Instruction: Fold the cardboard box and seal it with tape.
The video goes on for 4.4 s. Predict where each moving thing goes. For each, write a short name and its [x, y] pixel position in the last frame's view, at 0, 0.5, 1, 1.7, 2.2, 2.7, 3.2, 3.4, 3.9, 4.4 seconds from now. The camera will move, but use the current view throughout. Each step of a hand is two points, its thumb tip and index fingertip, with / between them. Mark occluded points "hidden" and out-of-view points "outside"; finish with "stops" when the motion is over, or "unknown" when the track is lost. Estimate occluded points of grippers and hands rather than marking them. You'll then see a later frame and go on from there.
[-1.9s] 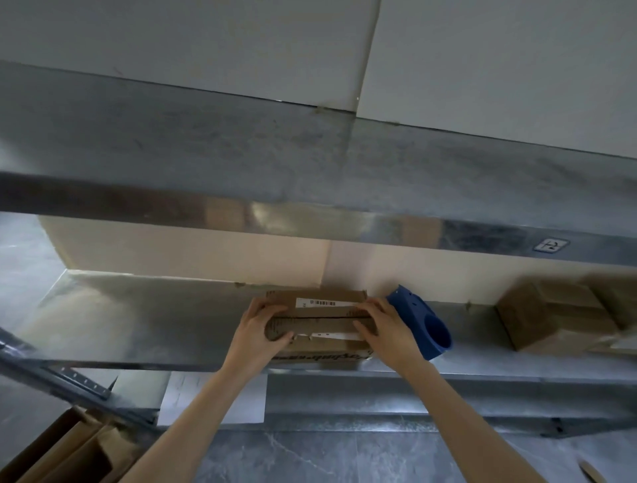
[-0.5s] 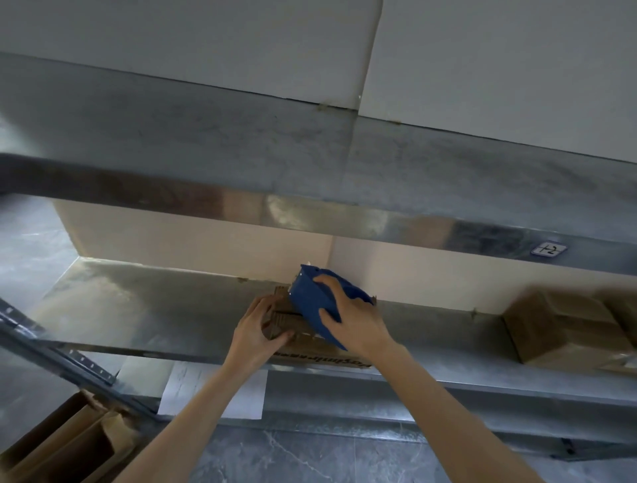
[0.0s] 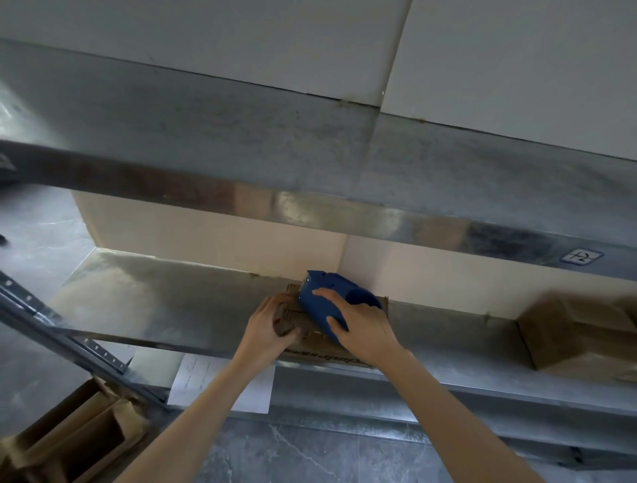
small cardboard box with white labels: [311, 336] [327, 328] stops
blue tape dispenser: [336, 305] [337, 319] [335, 333] [391, 326] [404, 327] [402, 325] [402, 325] [395, 323] stops
left hand: [301, 328]/[296, 299] [285, 290]/[289, 268] [281, 301]/[300, 294] [255, 293]/[262, 274] [290, 320]/[286, 278] [289, 319]/[284, 287] [283, 318]/[279, 291] [279, 312]/[273, 292] [276, 313]/[271, 297] [276, 308]/[273, 299]
right hand: [330, 314]/[319, 284] [332, 333]/[318, 300] [329, 346]/[313, 309] [380, 327]/[370, 295] [386, 330]/[378, 297] [385, 325]/[376, 300] [380, 321]/[370, 300] [376, 321]/[365, 300] [374, 321]/[364, 298] [378, 328]/[366, 302]

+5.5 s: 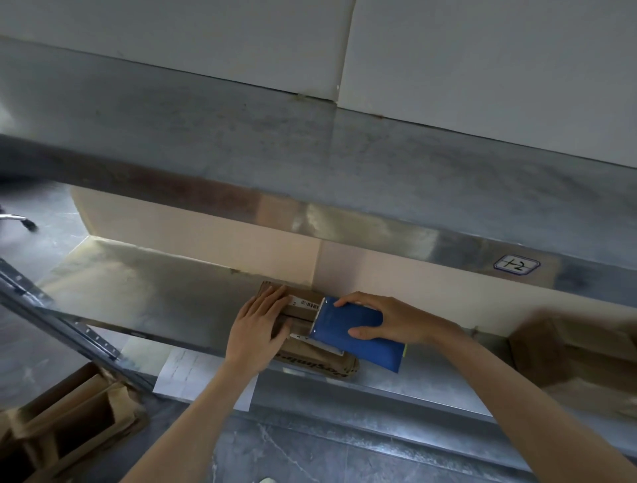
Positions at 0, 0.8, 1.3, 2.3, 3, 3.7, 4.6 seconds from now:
blue tape dispenser: [358, 333] [432, 342] [437, 348] [445, 355] [400, 348] [396, 324] [389, 331]
right hand: [349, 328]/[337, 304] [418, 342]/[400, 314] [429, 347]/[409, 317] [433, 353]/[415, 326] [380, 346]/[369, 318] [388, 333]/[392, 296] [376, 342]/[389, 298]

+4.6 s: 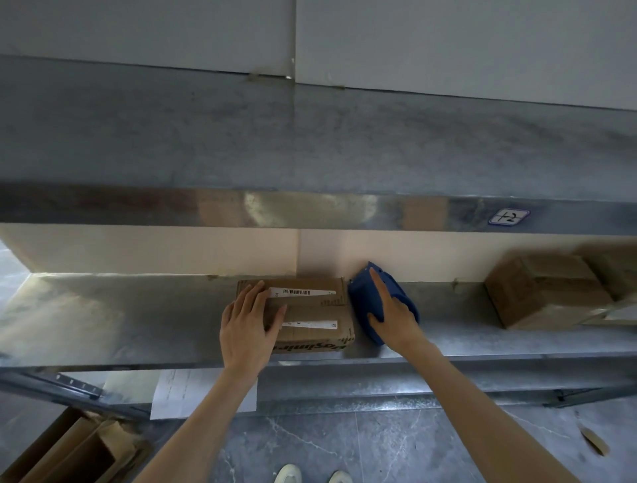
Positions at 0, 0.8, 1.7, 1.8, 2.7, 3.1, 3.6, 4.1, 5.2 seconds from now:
small cardboard box with white labels: [296, 313] [295, 313] [280, 315] [279, 316] [277, 317] [277, 314] stops
left hand: [281, 306]/[267, 295] [285, 316]/[268, 291] [272, 321]/[254, 293] [270, 323]/[253, 292] [268, 328]/[257, 292] [266, 328]/[267, 299] [267, 336]/[271, 303] [271, 334]/[256, 290] [251, 305]/[229, 278]
right hand: [370, 315]/[375, 270] [329, 302]/[334, 272] [303, 310]/[319, 275] [302, 311]/[317, 275] [301, 318]/[296, 292] [298, 319]/[284, 300] [295, 327]/[278, 308] [294, 325]/[290, 292] [296, 300]/[317, 273]

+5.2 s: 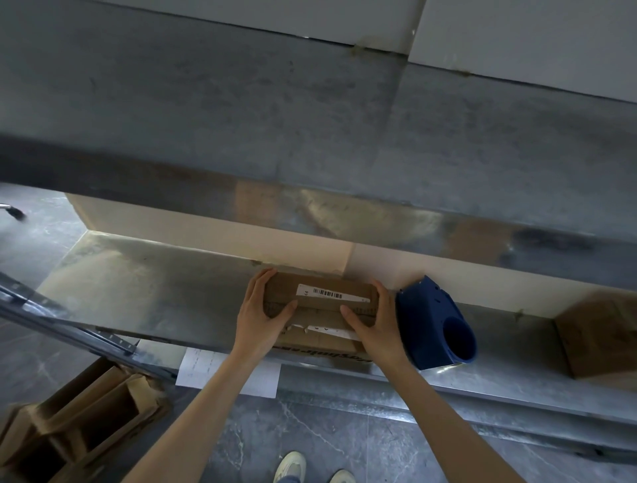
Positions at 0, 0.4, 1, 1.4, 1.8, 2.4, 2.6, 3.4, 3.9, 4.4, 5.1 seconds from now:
small cardboard box with white labels: [320, 313] [319, 313] [315, 315] [308, 323] [311, 342] [348, 390] [363, 402] [362, 416] [356, 417] [371, 480] outside
blue tape dispenser: [435, 325] [435, 325] [435, 325] [435, 325] [435, 325] [435, 325] [433, 323] [432, 317] [436, 319] [398, 351] [375, 408]
left hand: [294, 301]/[275, 269] [286, 301]/[276, 271] [275, 297]/[275, 273] [285, 325]/[270, 288] [271, 311]/[255, 293] [311, 354]/[281, 324] [314, 358]/[282, 326] [320, 361]/[297, 332] [317, 358]/[294, 330] [319, 348]/[314, 319] [304, 375]/[326, 367]
right hand: [343, 305]/[368, 279] [352, 304]/[366, 281] [371, 300]/[370, 282] [369, 300]/[371, 285] [362, 330]/[368, 314] [386, 339]/[381, 313] [429, 326]/[428, 296] [426, 335]/[429, 287] [434, 331]/[425, 287] [392, 358]/[383, 322] [375, 438]/[354, 401]

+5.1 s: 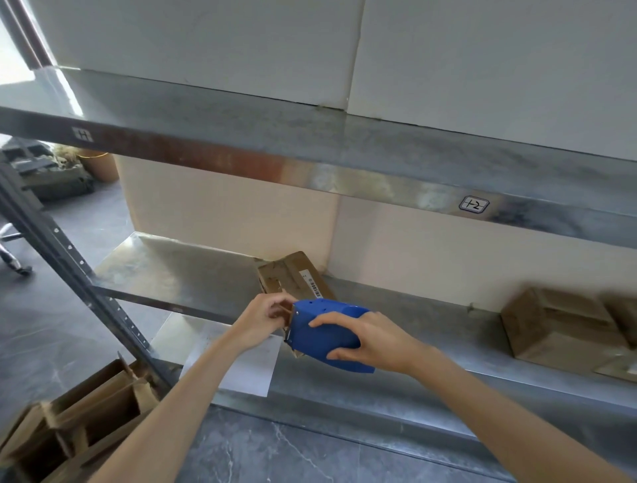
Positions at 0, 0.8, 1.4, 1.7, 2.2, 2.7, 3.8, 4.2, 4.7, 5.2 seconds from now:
small cardboard box with white labels: [296, 284] [296, 284] [296, 284] [296, 284] [294, 299] [296, 294] [293, 288] [287, 296] [285, 288] [302, 287]
blue tape dispenser: [331, 335] [384, 350] [388, 352] [387, 351] [387, 352] [385, 351] [387, 344] [355, 347] [352, 339] [384, 339]
left hand: [284, 320]/[300, 313] [273, 337]/[282, 325] [280, 344]/[294, 325] [280, 343]/[293, 326] [294, 345]/[298, 328] [296, 350]/[294, 323] [317, 351]/[299, 323] [277, 353]/[275, 322] [279, 344]/[274, 310] [279, 346]/[276, 311]
right hand: [327, 347]/[313, 318] [375, 352]/[356, 330] [380, 354]/[360, 333] [378, 355]/[360, 334] [378, 354]/[361, 331] [376, 353]/[361, 330] [377, 346]/[361, 324] [349, 356]/[330, 332] [346, 344]/[328, 323] [379, 342]/[361, 322]

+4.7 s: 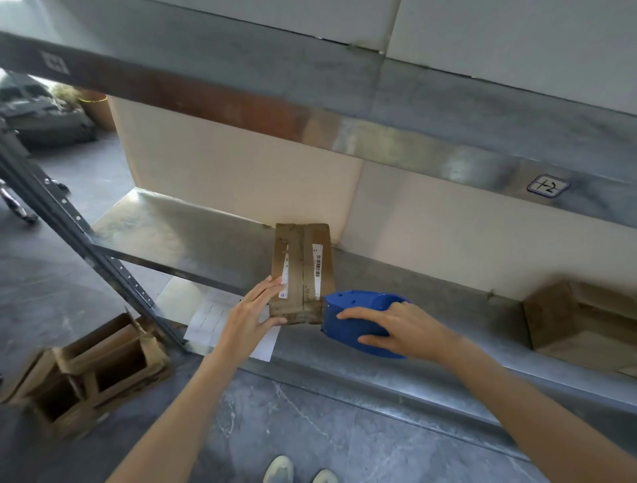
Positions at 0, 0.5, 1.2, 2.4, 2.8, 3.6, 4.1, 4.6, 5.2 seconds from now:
blue tape dispenser: [365, 322] [401, 324] [405, 332] [386, 313] [374, 301] [382, 280] [381, 281] [386, 280] [386, 280]
left hand: [286, 319]/[283, 284] [286, 321]/[285, 285] [285, 322]/[285, 284] [287, 322]/[285, 285] [288, 321]/[285, 285] [288, 320]/[284, 284] [292, 319]/[286, 283] [284, 316]/[283, 284] [295, 311]/[284, 286]
right hand: [359, 328]/[341, 304] [395, 328]/[377, 306] [399, 337]/[380, 311] [371, 323]/[357, 296] [359, 329]/[352, 302] [378, 290]/[379, 253] [367, 297]/[374, 261] [321, 314]/[321, 280] [310, 306]/[320, 284]

